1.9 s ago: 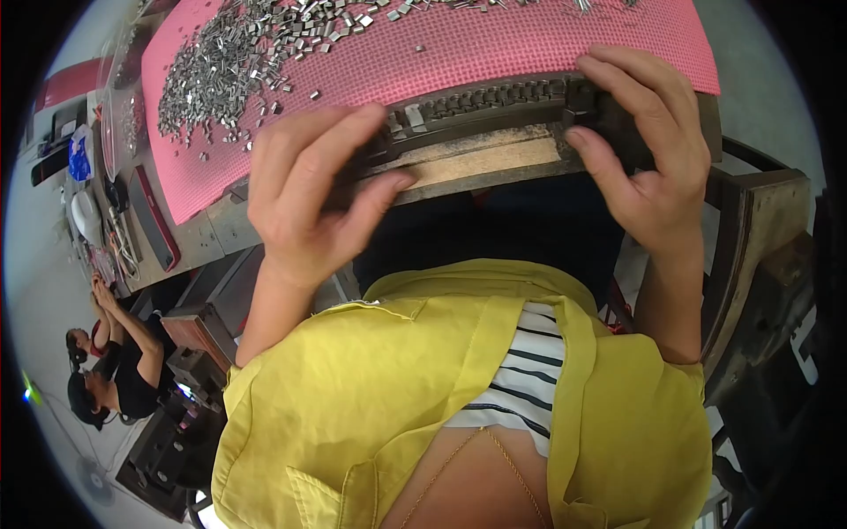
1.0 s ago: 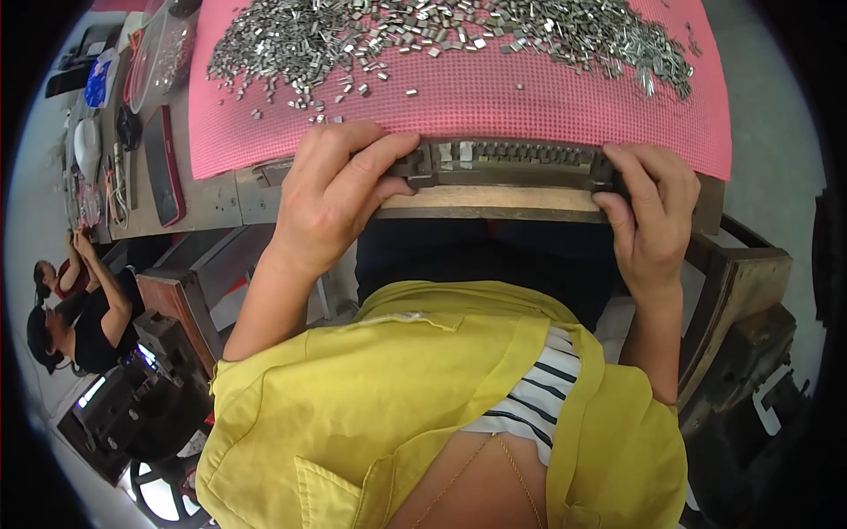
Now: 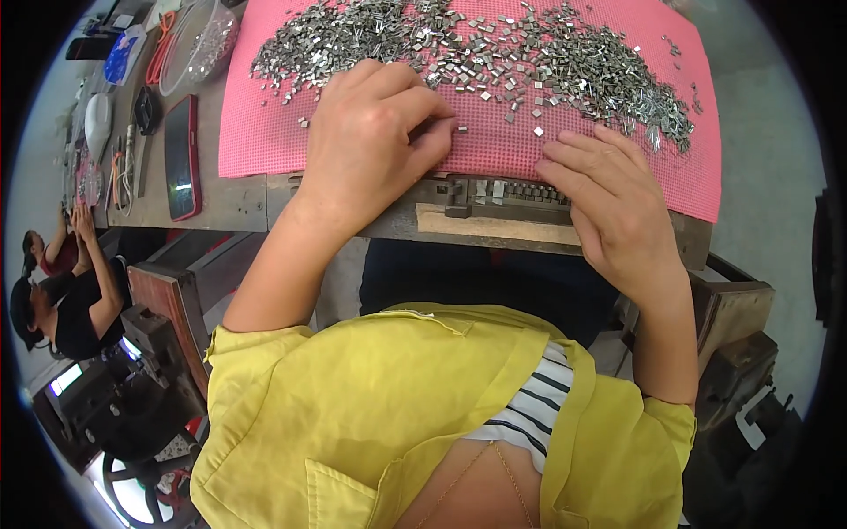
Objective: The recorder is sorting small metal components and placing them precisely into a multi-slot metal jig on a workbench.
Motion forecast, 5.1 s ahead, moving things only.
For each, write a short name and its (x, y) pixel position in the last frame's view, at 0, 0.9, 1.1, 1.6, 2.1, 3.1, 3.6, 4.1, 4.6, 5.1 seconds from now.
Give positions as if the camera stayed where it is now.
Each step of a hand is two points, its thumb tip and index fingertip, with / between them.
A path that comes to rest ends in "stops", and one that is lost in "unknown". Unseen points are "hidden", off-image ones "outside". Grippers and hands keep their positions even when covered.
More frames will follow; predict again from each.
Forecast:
small silver metal link: (539, 131) (539, 131) (539, 131) hidden hidden (545, 151) (584, 177) (589, 198) (590, 192) (582, 182)
small silver metal link: hidden hidden hidden (470, 131) (474, 134) (498, 180) (489, 165) (481, 150) (472, 134) (458, 133)
left hand: (438, 119)/(437, 111) (440, 128)/(459, 118) (454, 131)/(461, 125) (444, 128)/(457, 108) (450, 134)/(465, 122) (471, 176)/(476, 162) (447, 148)/(451, 142) (453, 158)/(450, 142) (465, 136)/(467, 122) (445, 129)/(448, 119)
right hand: (575, 194)/(547, 162) (549, 126)/(551, 114) (546, 124)/(549, 112) (538, 118)/(542, 118) (528, 122)/(528, 120) (557, 154)/(563, 143) (584, 185)/(596, 175) (585, 201)/(597, 195) (585, 194)/(598, 189) (579, 183)/(593, 176)

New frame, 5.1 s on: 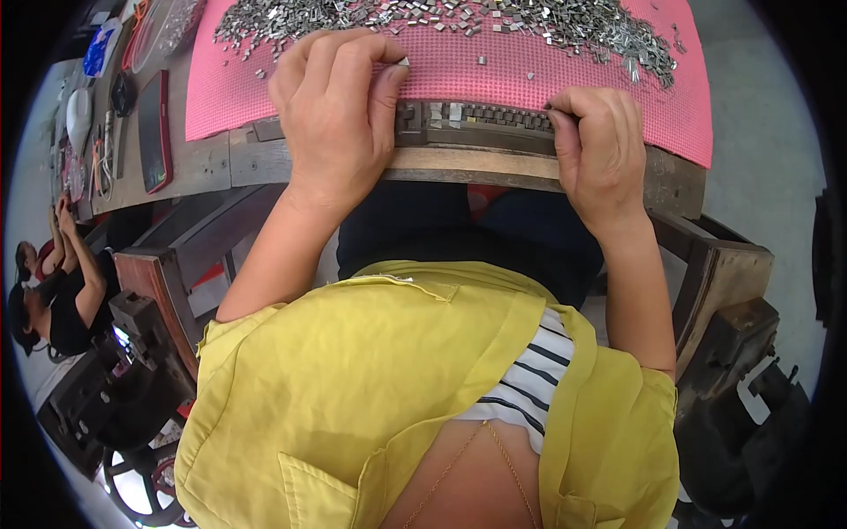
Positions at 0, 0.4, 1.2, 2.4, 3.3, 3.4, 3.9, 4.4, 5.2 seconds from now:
hinged multi-slot metal jig: (492, 124) (492, 124) (492, 124) (510, 134) (485, 131) stops
small silver metal link: (404, 61) (475, 108) (478, 111) hidden hidden hidden hidden hidden hidden
left hand: (392, 60)/(390, 47) (455, 110)/(457, 95) (442, 121)/(454, 102) (445, 142)/(475, 105) (434, 34)/(445, 11) (438, 33)/(444, 14) (432, 32)/(438, 15) (429, 30)/(433, 12) (456, 92)/(464, 74)
right hand: (546, 112)/(555, 96) (539, 117)/(549, 102) (505, 129)/(498, 101) (567, 161)/(585, 115) (497, 41)/(500, 33) (485, 33)/(491, 26) (481, 31)/(487, 24) (481, 38)/(491, 40) (564, 94)/(559, 84)

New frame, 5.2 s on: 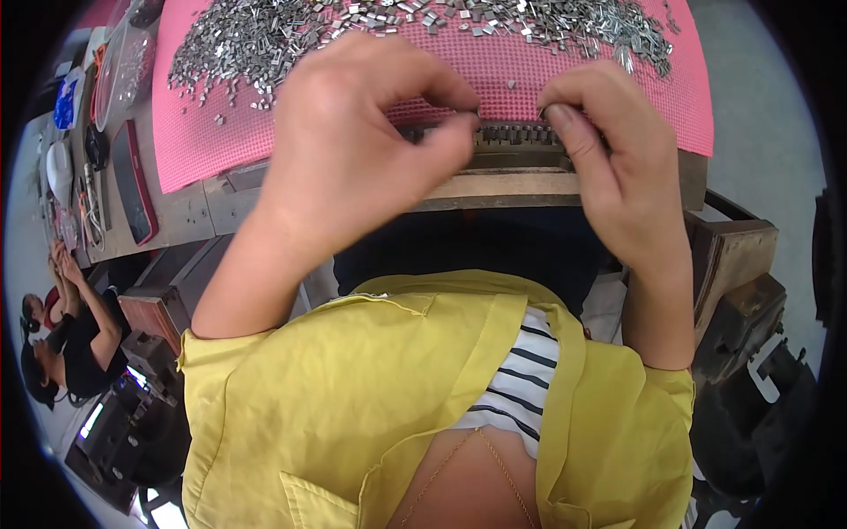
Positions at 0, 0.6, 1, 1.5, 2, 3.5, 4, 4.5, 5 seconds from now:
hinged multi-slot metal jig: (498, 143) (498, 143) (498, 143) (498, 143) (498, 143) (498, 143) (498, 143) (462, 143) (473, 142)
small silver metal link: (457, 75) (457, 75) (457, 75) (438, 55) (532, 130) hidden hidden hidden hidden
left hand: (438, 115)/(445, 96) (453, 141)/(470, 120) (406, 62)/(410, 29) (409, 57)/(421, 33) (494, 133)/(504, 116) (472, 144)/(488, 124) (469, 144)/(475, 112) (334, 167)/(328, 145) (331, 175)/(322, 152)
right hand: (560, 106)/(554, 95) (534, 143)/(521, 127) (532, 100)/(521, 86) (497, 71)/(509, 73) (569, 133)/(563, 122) (573, 120)/(571, 86) (564, 144)/(554, 109) (549, 143)/(552, 129) (553, 143)/(558, 132)

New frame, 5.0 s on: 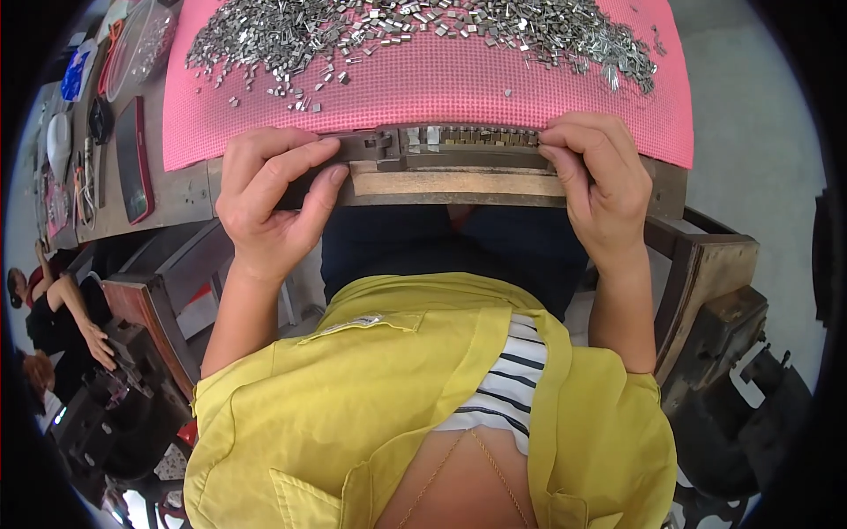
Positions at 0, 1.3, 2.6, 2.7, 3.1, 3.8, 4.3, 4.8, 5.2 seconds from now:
hinged multi-slot metal jig: (470, 145) (471, 147) (522, 144) (513, 147) (506, 168) (488, 155) stops
thin metal pin: hidden hidden hidden hidden hidden hidden (653, 65) (666, 103) (664, 128)
left hand: (333, 167)/(328, 141) (256, 172)/(237, 132) (499, 149)/(550, 112) (475, 143)/(509, 96) (460, 179)/(497, 135) (412, 84)/(421, 48) (402, 46)/(409, 12) (486, 53)/(491, 38) (493, 55)/(497, 47)
right hand: (544, 150)/(549, 139) (552, 149)/(555, 137) (563, 186)/(602, 132) (567, 185)/(602, 130) (553, 209)/(563, 179) (672, 84)/(672, 69) (662, 69)/(660, 65) (676, 108)/(675, 101) (664, 133)/(665, 119)

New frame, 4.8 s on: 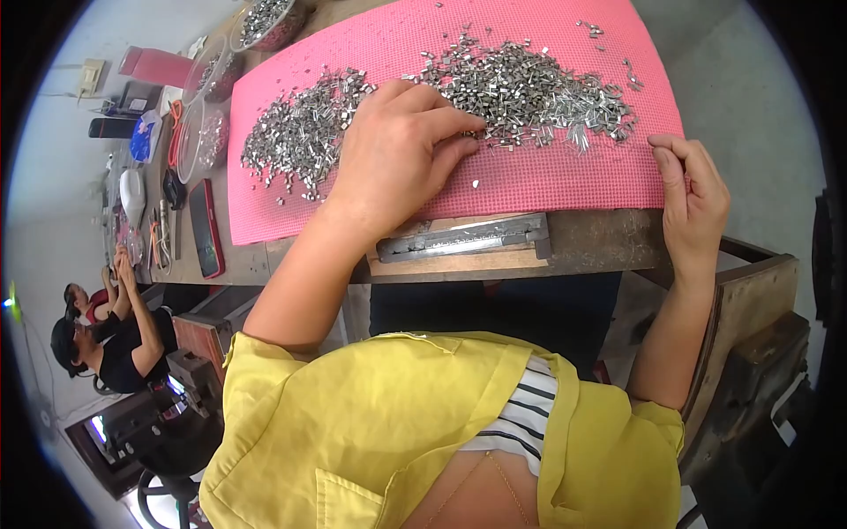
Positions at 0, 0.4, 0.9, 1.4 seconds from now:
thin metal pin: (652, 145) (655, 173) (525, 231) (513, 226)
left hand: (467, 145)/(469, 130) (473, 145)/(475, 137) (448, 188)/(452, 177) (442, 183)/(443, 178)
right hand: (663, 148)/(662, 140) (656, 179)/(655, 163) (545, 227)/(537, 222) (530, 227)/(526, 219)

